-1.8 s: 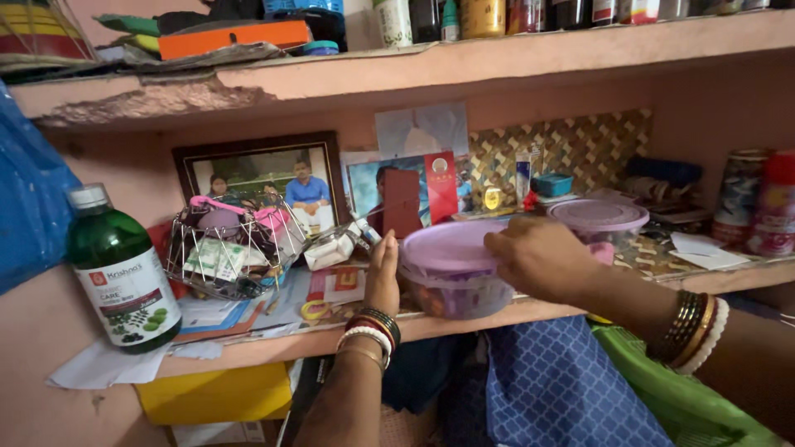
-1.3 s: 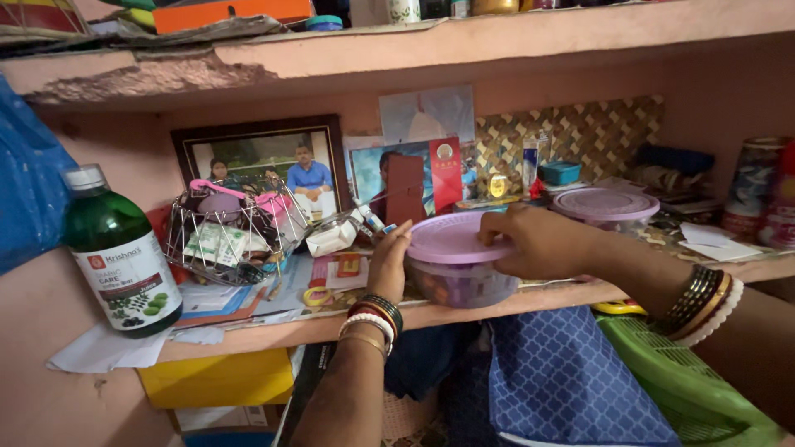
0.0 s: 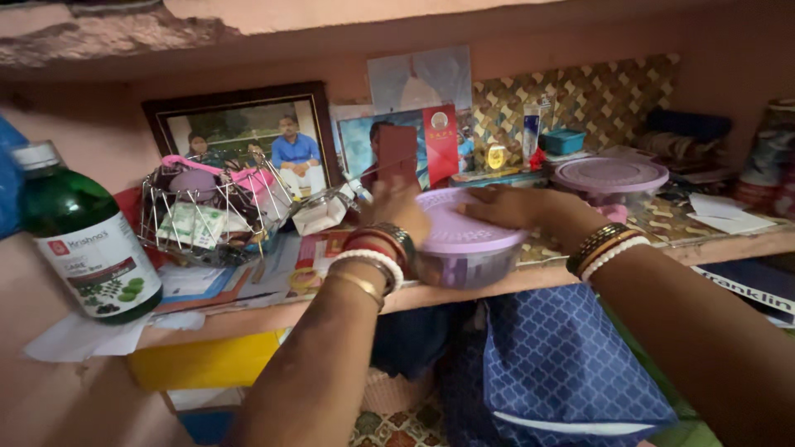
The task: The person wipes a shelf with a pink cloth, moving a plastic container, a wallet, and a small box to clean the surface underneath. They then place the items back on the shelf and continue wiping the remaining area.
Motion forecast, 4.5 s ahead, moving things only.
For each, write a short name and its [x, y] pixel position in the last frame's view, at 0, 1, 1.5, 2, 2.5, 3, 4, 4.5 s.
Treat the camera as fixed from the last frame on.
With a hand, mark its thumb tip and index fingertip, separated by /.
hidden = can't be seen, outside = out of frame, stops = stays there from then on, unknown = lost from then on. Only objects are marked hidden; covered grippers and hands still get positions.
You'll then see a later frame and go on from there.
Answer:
large clear container with purple lid: [467, 240] [466, 247] [461, 243] [472, 242] [467, 233] [466, 222] [537, 149] [544, 166]
small clear container with purple lid: [610, 185] [610, 185] [610, 185] [610, 185] [610, 185] [610, 185] [615, 186] [672, 170]
pink cloth: [614, 214] [614, 214] [614, 214] [603, 235] [549, 243] [640, 228] [526, 244] [526, 244]
left hand: [420, 212]/[416, 191] [483, 218]/[444, 196] [456, 196]/[439, 208] [451, 253]/[410, 201] [453, 254]/[407, 224] [438, 241]/[400, 227] [537, 157]/[474, 149] [541, 177]/[486, 170]
right hand: [462, 211]/[461, 191] [470, 206]/[464, 205] [477, 207]/[477, 197] [584, 204]/[593, 206] [533, 255]/[555, 252] [621, 248]/[624, 238] [610, 212]/[651, 176] [665, 182]/[708, 181]

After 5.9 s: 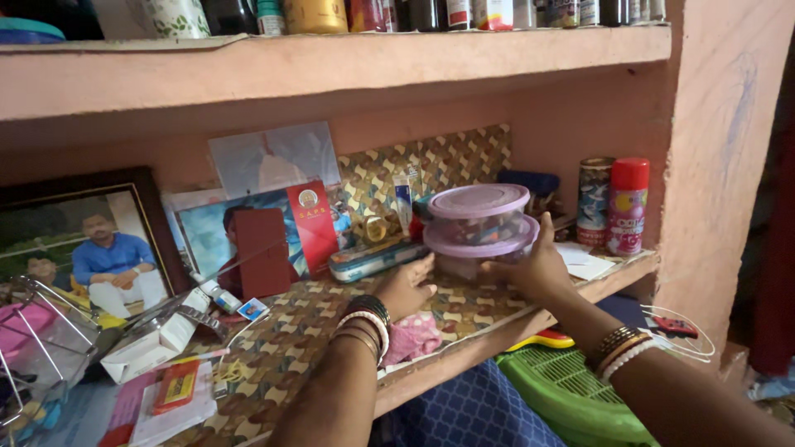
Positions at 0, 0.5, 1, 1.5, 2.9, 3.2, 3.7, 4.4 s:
pink cloth: [411, 337] [411, 337] [403, 336] [449, 288] [434, 282] stops
left hand: [433, 288]/[429, 254] [421, 261]/[421, 259] [396, 235]/[399, 267] [451, 271]/[439, 262] [550, 308]/[532, 249] stops
right hand: [484, 270]/[551, 212] [491, 256]/[543, 211] [394, 344]/[392, 308] [457, 314]/[466, 291] [553, 253]/[541, 234] [581, 225]/[588, 225] [597, 255]/[603, 251] [589, 269]/[598, 270]

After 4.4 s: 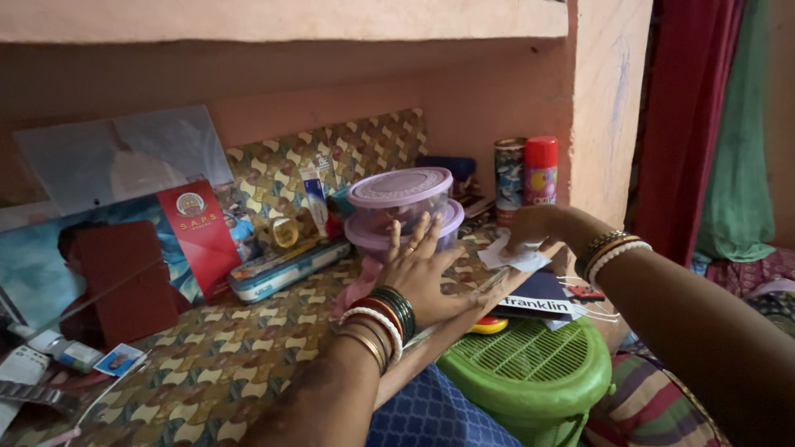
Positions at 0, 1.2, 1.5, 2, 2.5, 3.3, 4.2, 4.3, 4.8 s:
bunch of white cards and photos: [512, 255] [467, 216] [458, 243] [455, 257] [457, 261] [463, 246] [466, 234] [463, 235] [457, 210]
left hand: [481, 301]/[458, 246] [458, 243]/[440, 226] [440, 250]/[431, 234] [440, 262]/[434, 245] [444, 264]/[430, 254] [448, 248]/[437, 248] [446, 233]/[462, 244] [445, 234]/[462, 240] [439, 213]/[446, 226]
right hand: [511, 252]/[518, 252] [478, 218]/[475, 209] [469, 247]/[494, 188] [462, 264]/[465, 229] [462, 262]/[477, 238] [475, 240]/[471, 238] [469, 231]/[465, 214] [466, 230]/[464, 214] [458, 212]/[485, 174]

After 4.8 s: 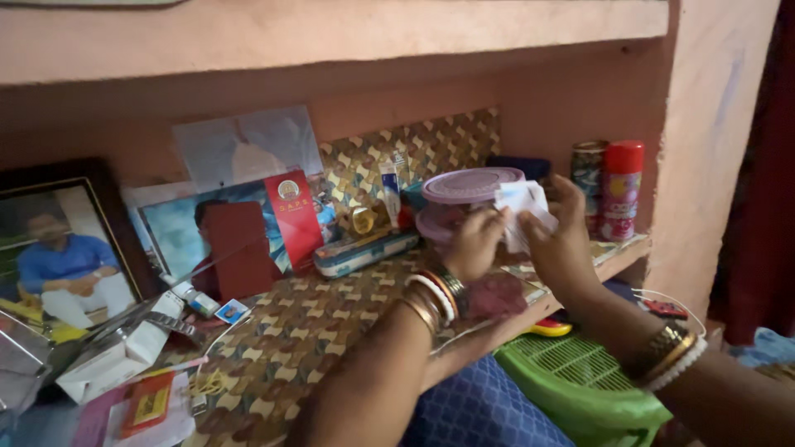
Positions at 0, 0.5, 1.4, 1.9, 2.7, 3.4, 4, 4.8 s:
bunch of white cards and photos: [524, 211] [393, 213] [368, 247] [368, 260] hidden hidden hidden hidden
blue and white pencil box: [365, 251] [365, 251] hidden hidden [337, 259] [343, 259] [339, 252] [352, 251]
left hand: [505, 214]/[512, 227] [383, 214]/[385, 212] [351, 250]/[349, 246] [352, 261]/[342, 221] [319, 267]/[322, 263] [322, 269]/[322, 259] [325, 267]/[323, 263] [326, 266]/[326, 267]
right hand: [525, 213]/[555, 178] [423, 218]/[433, 206] [385, 246]/[390, 239] [386, 259]/[383, 244] [387, 270]/[379, 262] [382, 269]/[384, 264] [381, 261]/[379, 261] [378, 289]/[369, 271]

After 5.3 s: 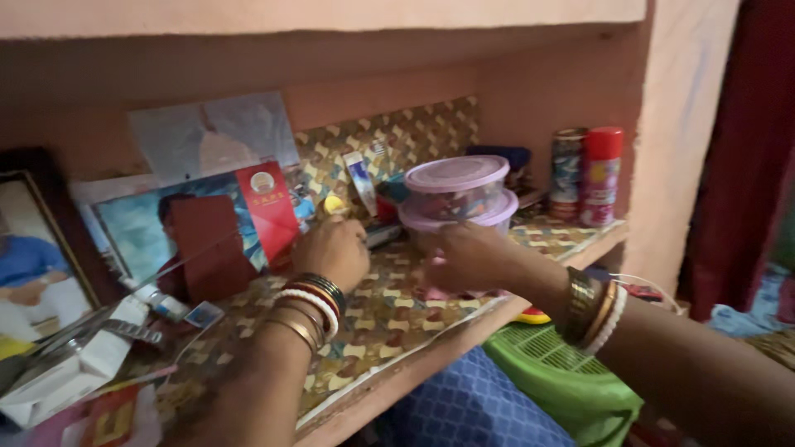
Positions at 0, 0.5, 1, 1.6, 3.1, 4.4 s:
pink cloth: [447, 283] [505, 254] [541, 221] [512, 252] [531, 269] [526, 263]
blue and red patterned can: [566, 174] [566, 174] [566, 174] [566, 174] [566, 174] [548, 151]
left hand: [359, 241]/[361, 242] [488, 279]/[475, 247] [508, 274]/[503, 223] [511, 282]/[506, 223] [502, 274]/[520, 218] [499, 270]/[514, 239]
right hand: [435, 272]/[433, 263] [524, 268]/[510, 262] [536, 249]/[541, 232] [537, 269]/[513, 254] [523, 245]/[516, 236] [543, 116]/[572, 112]

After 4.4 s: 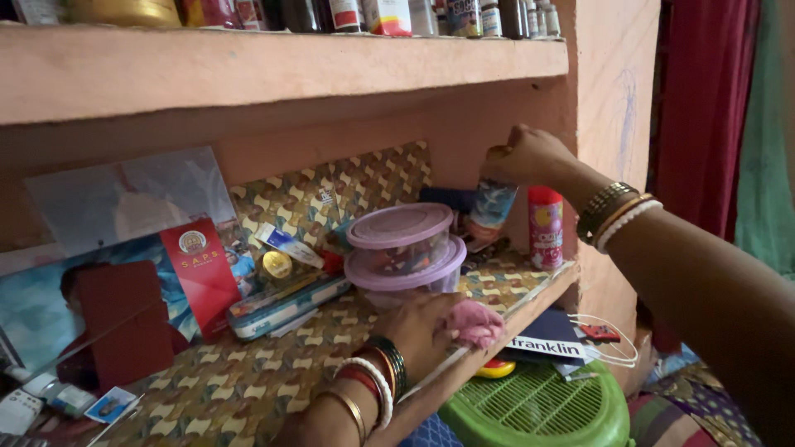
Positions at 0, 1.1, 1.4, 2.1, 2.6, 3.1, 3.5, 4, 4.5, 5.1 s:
blue and red patterned can: [493, 199] [505, 201] [475, 200] [421, 178] [420, 165] [392, 188] [391, 189] stops
right hand: [484, 166]/[513, 161] [493, 223]/[518, 224] [470, 222]/[483, 195] [429, 199]/[425, 187] [421, 181]/[420, 165] [411, 211]/[408, 193] [413, 220]/[410, 200] [415, 227]/[412, 209] [424, 229]/[421, 211] [419, 223]/[415, 206]

